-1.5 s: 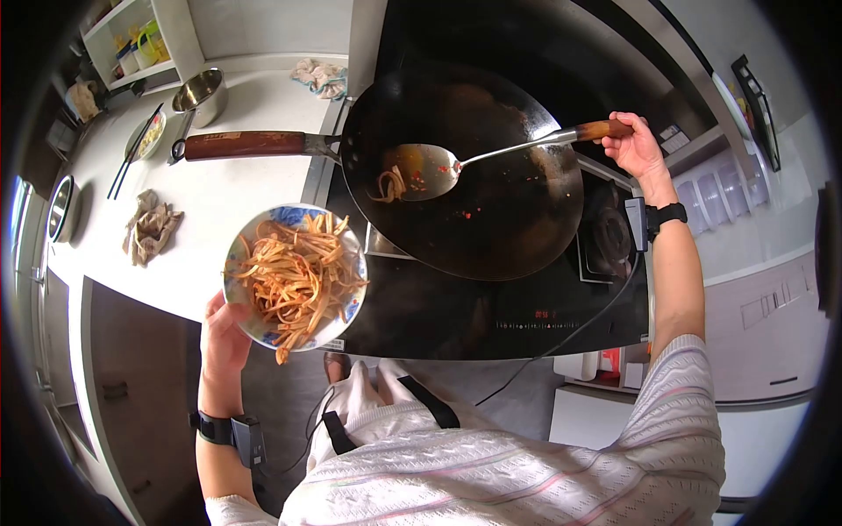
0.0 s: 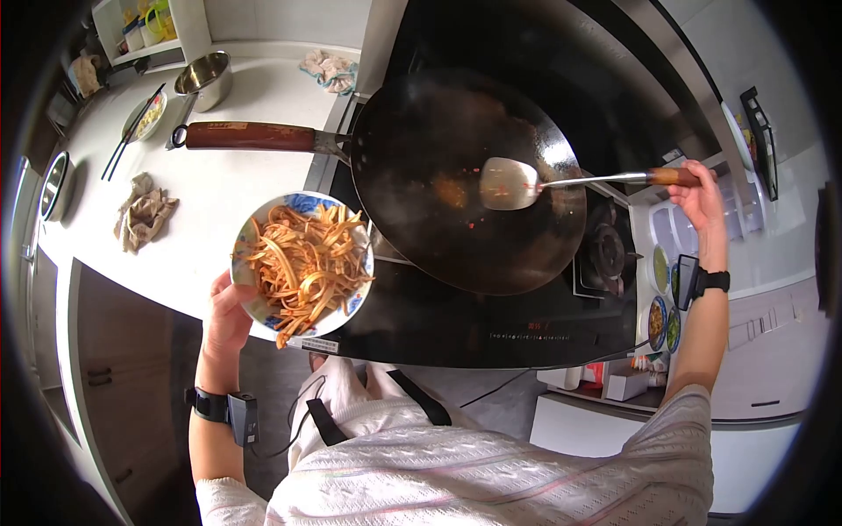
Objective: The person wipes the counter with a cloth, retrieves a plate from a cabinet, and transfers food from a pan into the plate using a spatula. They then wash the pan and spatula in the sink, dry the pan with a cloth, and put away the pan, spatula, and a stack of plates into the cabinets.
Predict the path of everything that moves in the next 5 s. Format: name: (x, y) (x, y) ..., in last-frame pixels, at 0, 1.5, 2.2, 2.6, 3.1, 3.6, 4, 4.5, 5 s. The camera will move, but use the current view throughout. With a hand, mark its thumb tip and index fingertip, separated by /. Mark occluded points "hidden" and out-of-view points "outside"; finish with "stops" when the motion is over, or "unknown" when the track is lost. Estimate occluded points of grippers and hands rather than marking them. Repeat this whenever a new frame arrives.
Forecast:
blue-patterned plate of stir-fry: (303, 264) (260, 265) (260, 259) (260, 248) stops
black wok with wooden handle: (467, 181) (467, 181) (467, 181) (467, 181) (467, 181) (528, 186) (539, 176) (436, 178) hidden
metal spatula with wooden handle: (592, 180) (427, 274) (388, 295) (459, 271) (584, 228) (582, 253) (578, 244) (584, 206) (155, 264)
left hand: (249, 290)/(262, 261) (213, 306)/(219, 287) (226, 303)/(232, 280) (232, 290)/(238, 273) (227, 317)/(228, 326) (300, 177)/(313, 120) (361, 351)/(357, 327) (346, 478)/(339, 444) outside/(150, 525)
right hand: (690, 164)/(679, 162) (561, 480)/(566, 442) (470, 463)/(466, 470) (634, 428)/(634, 413) (698, 348)/(695, 333) (677, 333)/(673, 323) (670, 322)/(667, 312) (692, 340)/(687, 321) (134, 479)/(120, 449)

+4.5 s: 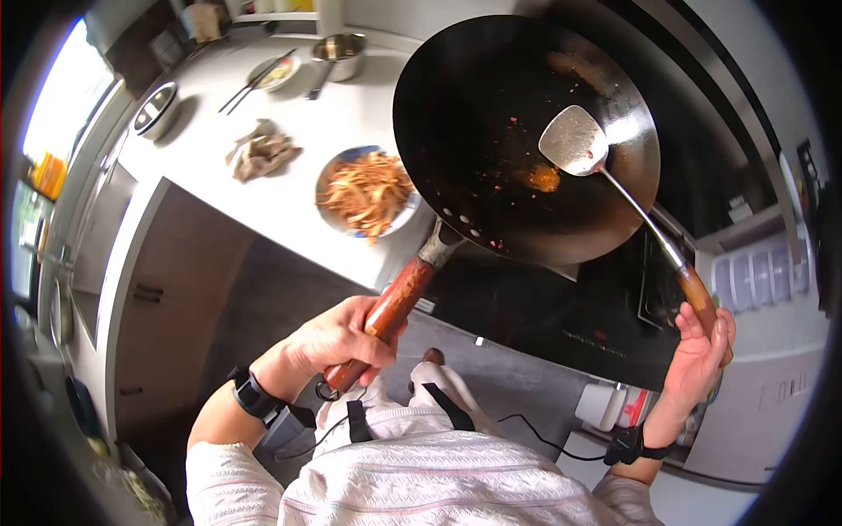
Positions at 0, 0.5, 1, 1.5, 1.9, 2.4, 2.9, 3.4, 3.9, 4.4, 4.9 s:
black wok with wooden handle: (525, 141) (160, 196) (84, 273) (108, 270) (125, 272) (122, 272) (119, 276) (114, 274) (117, 272) (118, 273) (111, 278)
metal spatula with wooden handle: (642, 214) (267, 178) (128, 235) (134, 233) (134, 233) (119, 229) (113, 241) (103, 255) (88, 251) (100, 237) (106, 224)
left hand: (390, 366)/(394, 337) (136, 413)/(138, 399) (89, 372)/(91, 367) (84, 347)/(89, 344) (89, 347)/(93, 345) (90, 347)/(94, 345) (92, 348)/(96, 345) (90, 350)/(92, 347) (91, 347)/(95, 343) (93, 348)/(96, 345) (93, 356)/(95, 354)
right hand: (721, 322)/(718, 305) (187, 280)/(190, 255) (78, 246)/(81, 242) (72, 219)/(72, 221) (67, 224)/(63, 231) (116, 201)/(114, 202) (106, 222)/(111, 215) (101, 240)/(104, 234) (94, 224)/(87, 226) (106, 221)/(105, 216) (112, 215)/(117, 207)

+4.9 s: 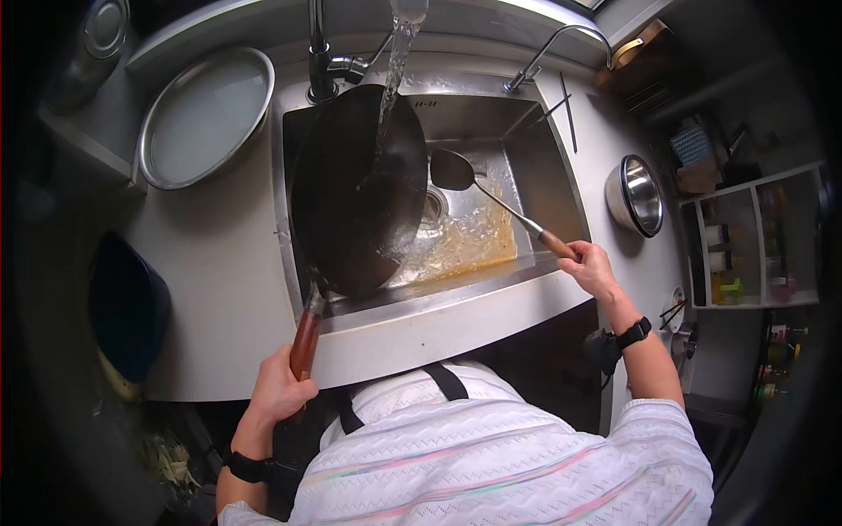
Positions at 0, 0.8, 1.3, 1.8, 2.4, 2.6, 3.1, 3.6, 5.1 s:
black wok with wooden handle: (360, 191) (391, 199) (390, 202) (380, 205) (380, 205) (379, 205) (383, 211) (389, 204) (396, 198)
metal spatula with wooden handle: (510, 210) (504, 150) (526, 185) stops
wet grey dishcloth: (479, 170) (479, 170) (443, 165) (329, 236) (327, 244) (419, 224) (371, 273) (358, 229) (422, 186)
left hand: (312, 384)/(305, 366) (358, 372)/(350, 359) (359, 367)/(352, 354) (350, 368)/(346, 354) stops
right hand: (561, 260)/(564, 251) (512, 175)/(503, 171) (446, 166)/(443, 158) (370, 263)/(334, 249) (378, 272)/(339, 258) (442, 235)/(419, 231) (421, 279)/(384, 282) (382, 256)/(355, 240) (438, 209)/(434, 204)

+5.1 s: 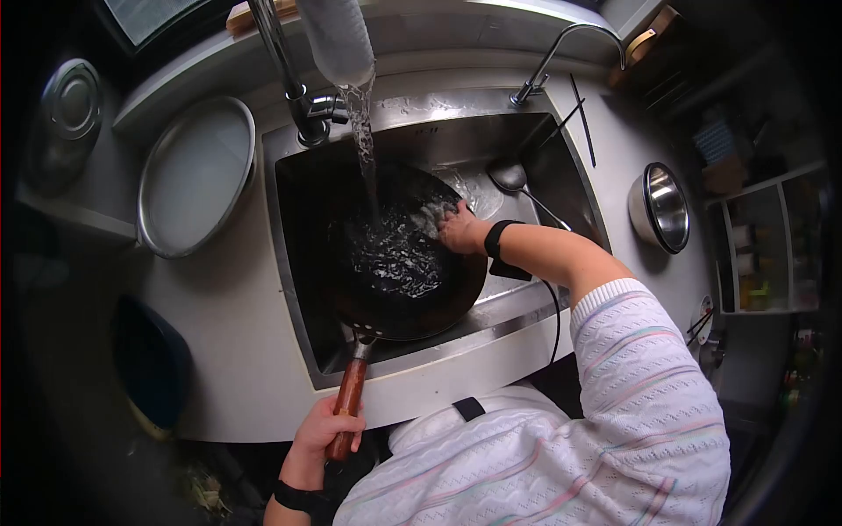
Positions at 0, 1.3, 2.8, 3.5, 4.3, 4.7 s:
black wok with wooden handle: (399, 250) (401, 258) (411, 266) (422, 243) (412, 260) (405, 254)
metal spatula with wooden handle: (542, 206) (465, 256) (478, 221) (551, 250) (609, 264) (632, 250)
wet grey dishcloth: (433, 217) (509, 195) stops
left hand: (362, 426)/(360, 409) (364, 425)/(362, 411) (371, 428)/(370, 410) (339, 446)/(329, 422) (318, 454)/(309, 431) (322, 450)/(311, 426)
right hand: (451, 241)/(447, 235) (517, 281)/(515, 267) (531, 249)/(531, 237) (606, 300)/(612, 286) (636, 337)/(646, 331) (634, 319)/(645, 316)

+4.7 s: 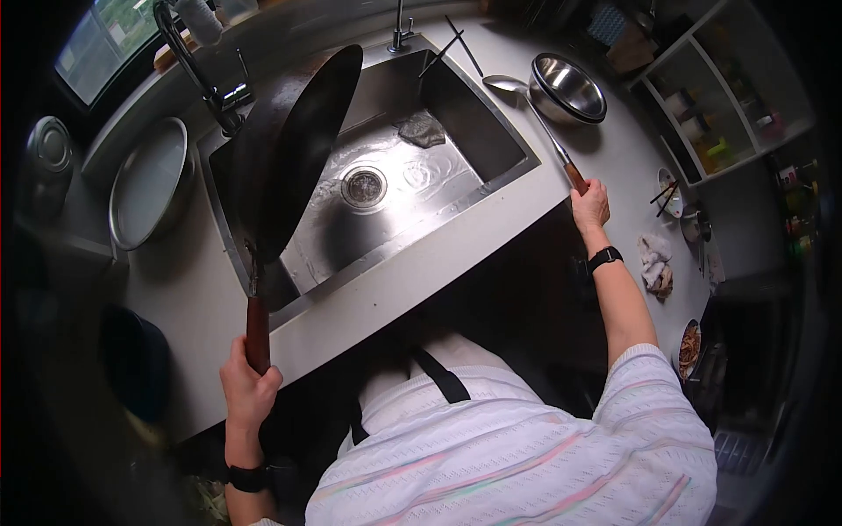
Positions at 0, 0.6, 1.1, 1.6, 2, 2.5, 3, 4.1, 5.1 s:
black wok with wooden handle: (297, 151) (317, 131) (318, 122) (313, 119) (317, 125) (321, 129) (338, 123) (340, 135) (482, 197)
metal spatula with wooden handle: (546, 129) (533, 114) (533, 114) (533, 114) (533, 114) (533, 114) (533, 114) (610, 223) (431, 175)
brown cloth: (660, 280) (660, 280) (677, 289) (399, 107) (250, 135) (306, 185) (408, 162) (593, 159) (593, 159)
left hand: (268, 368)/(255, 343) (275, 354)/(267, 334) (287, 342)/(277, 320) (316, 344)/(303, 314) (333, 366)/(321, 329) (328, 368)/(317, 333) (326, 371)/(316, 331) (318, 361)/(314, 332) (479, 418)/(460, 379)
right hand: (575, 189)/(586, 183) (637, 237)/(647, 224) (682, 279)/(683, 279) (424, 89)/(419, 88) (263, 145)/(262, 140) (329, 182)/(315, 172) (430, 157)/(413, 156) (626, 291)/(617, 291) (519, 243)/(513, 263)

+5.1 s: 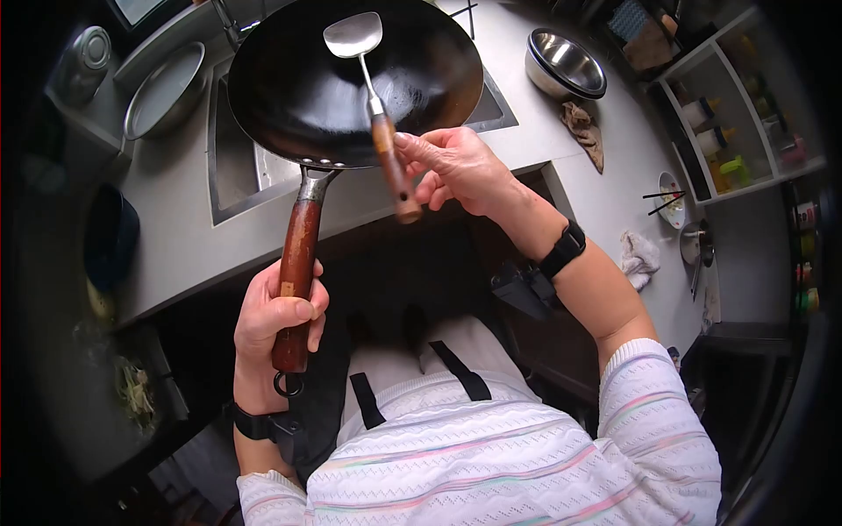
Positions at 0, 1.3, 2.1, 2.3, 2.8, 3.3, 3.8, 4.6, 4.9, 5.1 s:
black wok with wooden handle: (355, 79) (457, 395) (317, 339) (303, 327) (306, 274) (302, 236) hidden hidden hidden hidden
metal spatula with wooden handle: (372, 97) (438, 393) (327, 359) (313, 348) (324, 301) (330, 244) hidden hidden hidden hidden
wooden cabinet door: hidden (250, 346) (250, 346) (250, 346) (250, 346) (250, 346) (250, 346) (277, 352) (316, 290) (355, 246)
wooden cabinet door: hidden hidden (422, 232) (422, 232) (405, 216) (456, 248) (443, 225) (446, 206) stops
left hand: (307, 307)/(317, 269) (361, 514)/(382, 487) (333, 454)/(333, 438) (328, 443)/(326, 428) (335, 361)/(334, 350) (341, 274)/(342, 272) (351, 255)/(351, 248) (315, 414)/(309, 409) (371, 307)/(367, 315) (371, 247)/(368, 251)
right hand: (406, 139)/(412, 171) (465, 411)/(459, 396) (436, 292)/(433, 277) (393, 244)/(396, 229) (377, 232)/(378, 225) (422, 290)/(419, 286) (391, 259)/(400, 261) (627, 266)/(633, 251) (635, 260)/(642, 253) (634, 260)/(640, 258)

